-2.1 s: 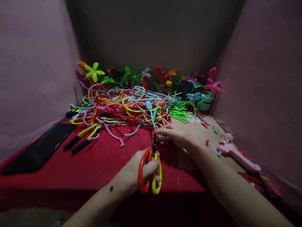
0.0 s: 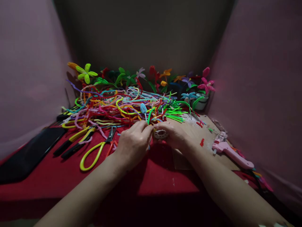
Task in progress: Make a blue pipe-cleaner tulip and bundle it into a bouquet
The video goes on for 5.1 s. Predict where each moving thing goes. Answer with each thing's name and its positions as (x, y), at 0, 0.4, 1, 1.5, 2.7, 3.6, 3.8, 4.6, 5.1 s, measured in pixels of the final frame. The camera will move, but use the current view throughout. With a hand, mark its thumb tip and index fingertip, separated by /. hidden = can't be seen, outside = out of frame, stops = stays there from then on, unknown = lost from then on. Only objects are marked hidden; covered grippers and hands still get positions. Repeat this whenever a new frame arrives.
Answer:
yellow and white tape roll: (161, 133) (159, 135) hidden hidden (184, 138) stops
blue pipe-cleaner tulip: (146, 118) (146, 118) (146, 118) (146, 120) (144, 110) (149, 109) (146, 113) (155, 114) (153, 115)
left hand: (151, 134)/(152, 131) (150, 131)/(150, 133) (147, 130)/(144, 135) (153, 129)/(146, 134) (153, 124)/(150, 130) (140, 113)/(137, 102) (138, 116)/(142, 104) (144, 122)/(146, 120) (133, 118)/(137, 113)
right hand: (154, 128)/(154, 135) (152, 128)/(155, 136) (163, 117)/(159, 117) (173, 137)/(176, 133) (149, 135)/(152, 140) (147, 132)/(145, 123) (148, 138)/(145, 133) (151, 130)/(148, 132) (151, 132)/(150, 136)

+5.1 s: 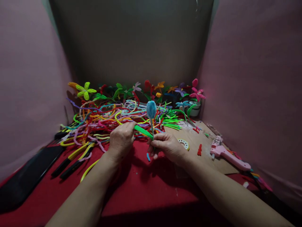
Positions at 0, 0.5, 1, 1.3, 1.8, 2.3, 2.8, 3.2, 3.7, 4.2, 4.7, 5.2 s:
blue pipe-cleaner tulip: (152, 126) (149, 129) (144, 138) (153, 127) (154, 126) (147, 132) (148, 132) (162, 119) (159, 119) (160, 120) (158, 118) (157, 118)
left hand: (133, 130)/(137, 125) (141, 123)/(143, 131) (140, 126)/(137, 132) (136, 119)/(136, 129) (132, 118)/(138, 127) (143, 128)/(142, 134) (134, 122)/(131, 129) (138, 127)/(139, 128) (161, 146)/(157, 152) (156, 143)/(153, 147) stops
right hand: (151, 143)/(150, 147) (149, 143)/(149, 148) (149, 149)/(147, 151) (151, 140)/(149, 146) (152, 138)/(150, 141) (149, 146)/(148, 148) (149, 146)/(148, 148) (157, 132)/(153, 134) (157, 132)/(153, 135) (156, 136)/(154, 135) (153, 137)/(151, 137) (154, 138)/(149, 137)

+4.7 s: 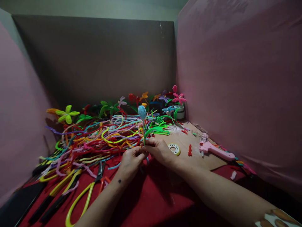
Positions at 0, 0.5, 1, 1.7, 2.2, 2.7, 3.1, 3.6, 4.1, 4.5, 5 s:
blue pipe-cleaner tulip: (144, 129) (144, 129) (143, 129) (142, 129) (140, 131) (137, 113) (137, 122) (136, 121) (136, 117) (141, 118) (135, 125)
blue open-petal pipe-cleaner flower: (168, 112) (168, 112) (168, 112) (168, 112) (168, 112) (168, 112) (168, 112) (170, 106) (164, 99) (158, 107) (161, 109)
pale pink pipe-cleaner flower: hidden hidden hidden hidden hidden hidden hidden hidden (152, 101) (142, 111) hidden
left hand: (146, 154)/(147, 156) (146, 153)/(145, 157) (146, 155)/(145, 158) (147, 154)/(144, 158) (149, 154)/(147, 150) (148, 133)/(143, 139) (146, 141)/(142, 146) (146, 139)/(142, 145) (145, 138)/(142, 141) (149, 140)/(145, 144) (143, 141)/(140, 146)
right hand: (142, 149)/(140, 149) (143, 149)/(138, 149) (144, 150)/(139, 151) (143, 150)/(137, 148) (143, 152)/(138, 150) (168, 120)/(167, 119) (172, 120)/(176, 119) (172, 118)/(175, 116) (156, 118)/(156, 121) (148, 130)/(147, 134) unknown

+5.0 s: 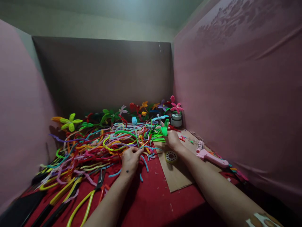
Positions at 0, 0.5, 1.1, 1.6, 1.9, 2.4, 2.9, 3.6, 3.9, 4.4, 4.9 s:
blue open-petal pipe-cleaner flower: (160, 119) (162, 120) (132, 133) (135, 135) (135, 137) (136, 136) (138, 136) (140, 135) (142, 133) (184, 104) (187, 106)
pale pink pipe-cleaner flower: hidden hidden (166, 129) (166, 129) (166, 129) (166, 129) (166, 129) (166, 129) (166, 129) (163, 122) (160, 115)
left hand: (144, 149)/(140, 154) (141, 150)/(136, 152) (142, 142)/(142, 146) (142, 143)/(142, 149) (141, 142)/(141, 148) (141, 142)/(142, 149) (144, 142)/(142, 152) (146, 144)/(143, 151) (146, 141)/(145, 148) (169, 140)/(166, 142) (163, 131)/(160, 134)

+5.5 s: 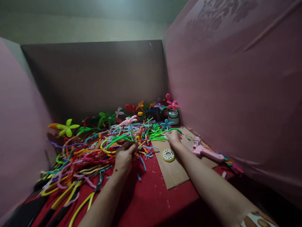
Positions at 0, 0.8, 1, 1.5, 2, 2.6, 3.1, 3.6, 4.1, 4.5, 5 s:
pale pink pipe-cleaner flower: (128, 122) (129, 126) (127, 129) (124, 137) (122, 138) (123, 139) (122, 138) (133, 123) (125, 131) (109, 127) (119, 130)
left hand: (139, 143)/(136, 146) (141, 142)/(141, 151) (136, 141)/(135, 141) (136, 140)/(135, 148) (137, 140)/(135, 135) (137, 141)/(135, 136) (136, 140)/(133, 146) (143, 145)/(144, 148) (144, 145)/(144, 151) (128, 140)/(129, 143) (132, 146)/(131, 150)
right hand: (167, 135)/(167, 137) (143, 150)/(140, 145) (145, 150)/(142, 147) (139, 149)/(142, 155) (142, 148)/(142, 153) (143, 149)/(141, 154) (142, 148)/(140, 153) (147, 141)/(145, 145) (142, 146)/(140, 155) (165, 133)/(162, 131) (168, 139)/(167, 137)

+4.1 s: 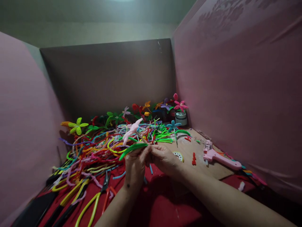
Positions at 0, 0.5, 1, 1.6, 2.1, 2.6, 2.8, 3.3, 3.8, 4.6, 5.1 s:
blue pipe-cleaner tulip: (138, 129) (138, 129) (138, 129) (142, 127) (151, 127) (154, 128) (155, 126) (155, 124) (152, 119) (148, 119) (149, 119)
blue open-petal pipe-cleaner flower: (174, 127) (174, 127) (174, 126) (161, 116) (159, 124) (156, 126) (157, 125) (165, 123) (163, 124) (162, 126) (164, 129)
pale pink pipe-cleaner flower: (133, 131) (117, 126) (126, 129) (119, 128) (125, 129) (125, 132) (124, 131) (126, 133) (143, 136) (139, 129) (146, 130)
left hand: (152, 147)/(152, 153) (135, 140)/(136, 143) (139, 147)/(138, 151) (141, 143)/(141, 146) (152, 145)/(153, 148) (153, 146)/(151, 151) (153, 146)/(152, 154) (155, 148)/(155, 148) (151, 147)/(148, 155) (153, 148)/(149, 154) unknown
right hand: (150, 148)/(147, 157) (173, 134)/(170, 132) (176, 141)/(175, 138) (156, 138)/(159, 140) (150, 146)/(149, 147) (149, 151)/(149, 151) (152, 144)/(150, 148) (154, 141)/(152, 145) (152, 143)/(152, 152) (152, 146)/(151, 153) (151, 148)/(148, 155)

